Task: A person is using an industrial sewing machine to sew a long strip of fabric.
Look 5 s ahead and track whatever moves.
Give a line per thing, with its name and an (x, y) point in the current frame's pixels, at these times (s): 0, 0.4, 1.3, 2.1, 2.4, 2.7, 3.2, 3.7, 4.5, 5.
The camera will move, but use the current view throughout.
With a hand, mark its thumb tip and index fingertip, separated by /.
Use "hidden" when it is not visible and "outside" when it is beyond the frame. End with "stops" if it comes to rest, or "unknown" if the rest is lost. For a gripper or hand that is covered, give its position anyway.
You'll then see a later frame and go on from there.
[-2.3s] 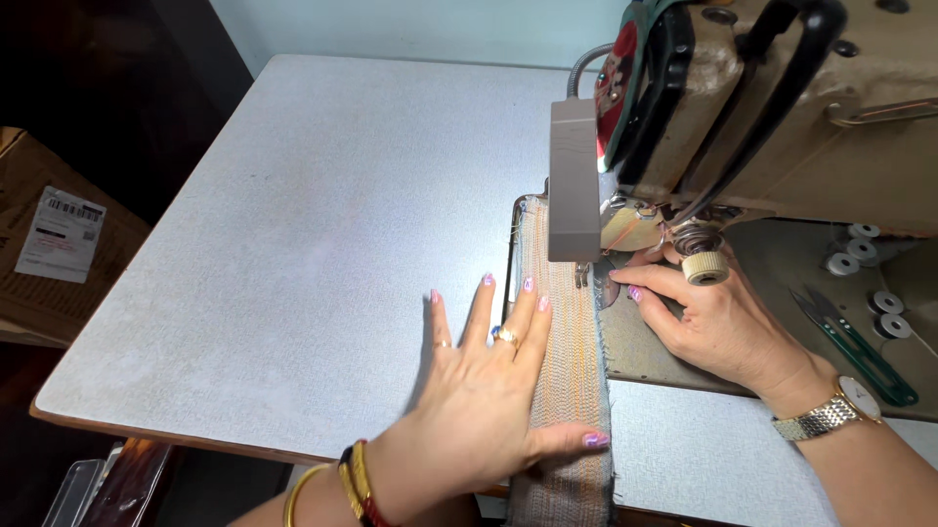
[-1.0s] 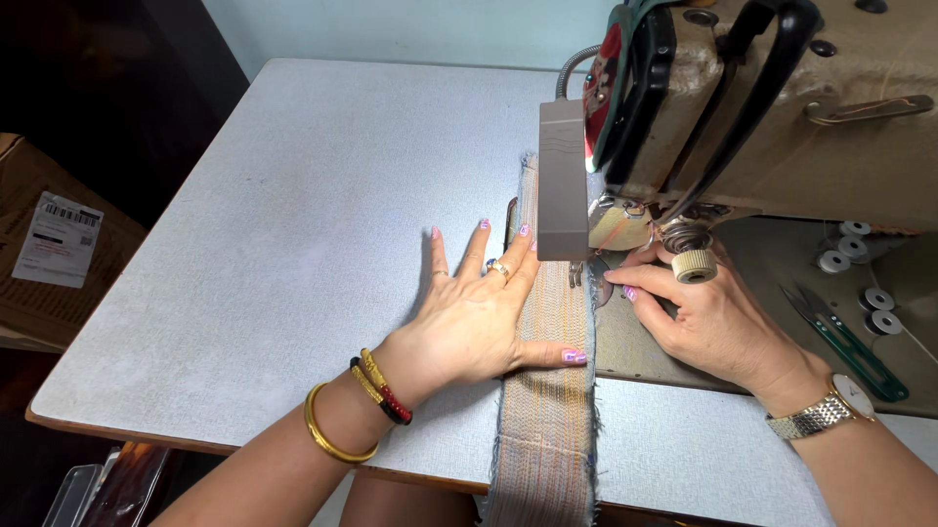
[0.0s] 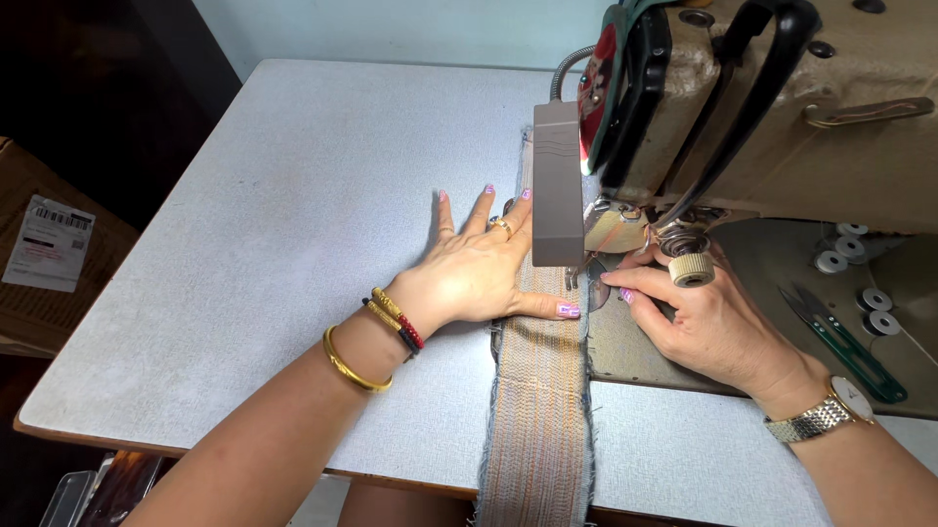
long striped fabric strip with frayed edges: (542, 359) (541, 342) (544, 290) (546, 274) (546, 270) (545, 268) (528, 247) (527, 232) (534, 206) (527, 188)
left hand: (576, 315)/(546, 201) (573, 291)/(543, 186) (572, 402)/(547, 320) (572, 401)/(550, 272) (573, 389)/(549, 267) (556, 402)/(550, 268) (604, 403)/(541, 275) (588, 399)/(541, 271) (562, 350)/(538, 281) (581, 358)/(573, 321)
right hand: (631, 288)/(606, 277) (631, 287)/(606, 276) (614, 342)/(580, 324) (620, 333)/(585, 318) (621, 331)/(585, 315) (623, 329)/(587, 313) (623, 321)/(594, 308) (626, 315)/(596, 300) (622, 318)/(595, 307) (629, 302)/(594, 291)

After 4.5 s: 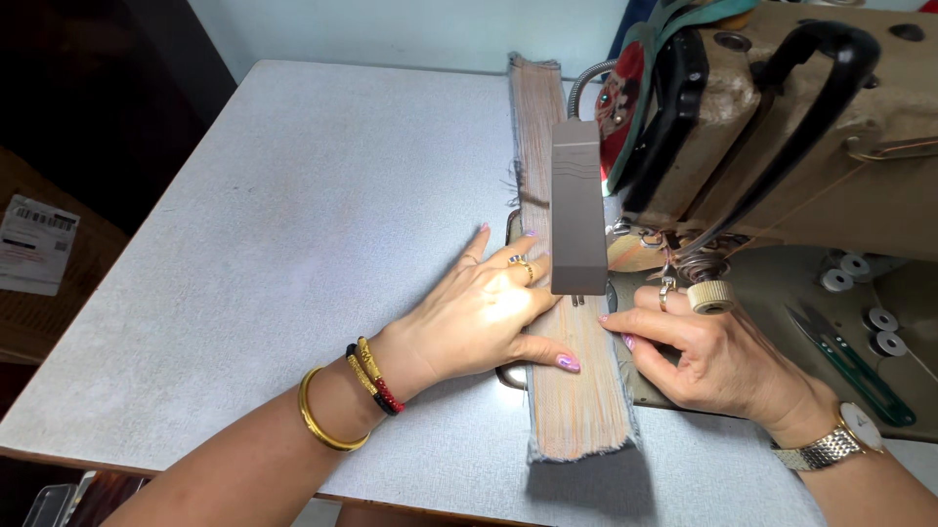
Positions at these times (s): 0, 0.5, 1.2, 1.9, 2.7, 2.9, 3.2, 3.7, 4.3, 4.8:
long striped fabric strip with frayed edges: (542, 220) (536, 201) (539, 192) (543, 185) (542, 177) (540, 174) (539, 170) (538, 160) (542, 130) (535, 127)
left hand: (571, 368)/(544, 295) (592, 379)/(582, 339) (574, 382)/(584, 329) (559, 351)/(560, 322) (560, 340)/(552, 306) (566, 336)/(556, 297) (564, 324)/(557, 284) (554, 306)/(560, 273) (557, 227)/(575, 184) (559, 200)/(561, 174)
right hand: (632, 336)/(604, 324) (639, 319)/(603, 307) (639, 321)/(605, 307) (637, 328)/(605, 309) (645, 309)/(607, 291) (650, 307)/(610, 285) (643, 311)/(606, 299) (643, 315)/(601, 306) (652, 312)/(607, 298) (656, 308)/(607, 284)

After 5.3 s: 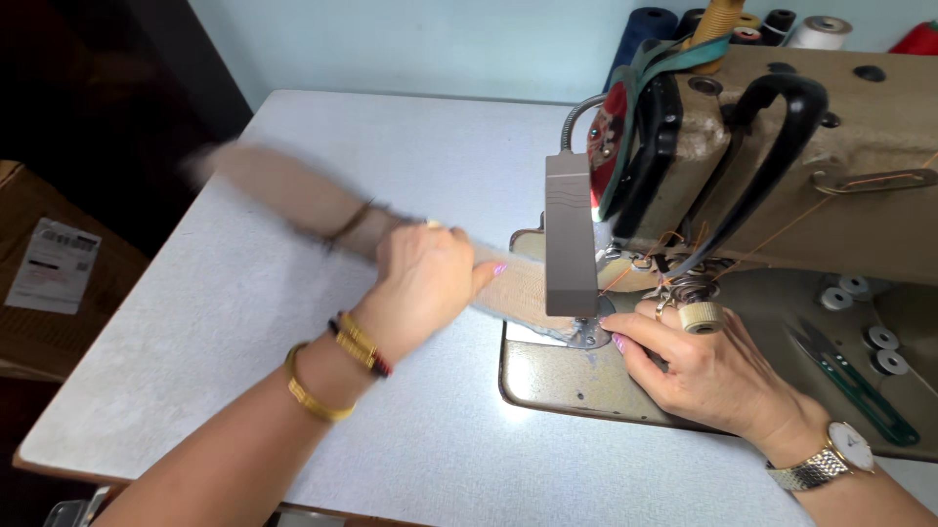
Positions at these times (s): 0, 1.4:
long striped fabric strip with frayed edges: (374, 234) (562, 441)
left hand: (502, 268)/(451, 263) (575, 499)/(553, 352)

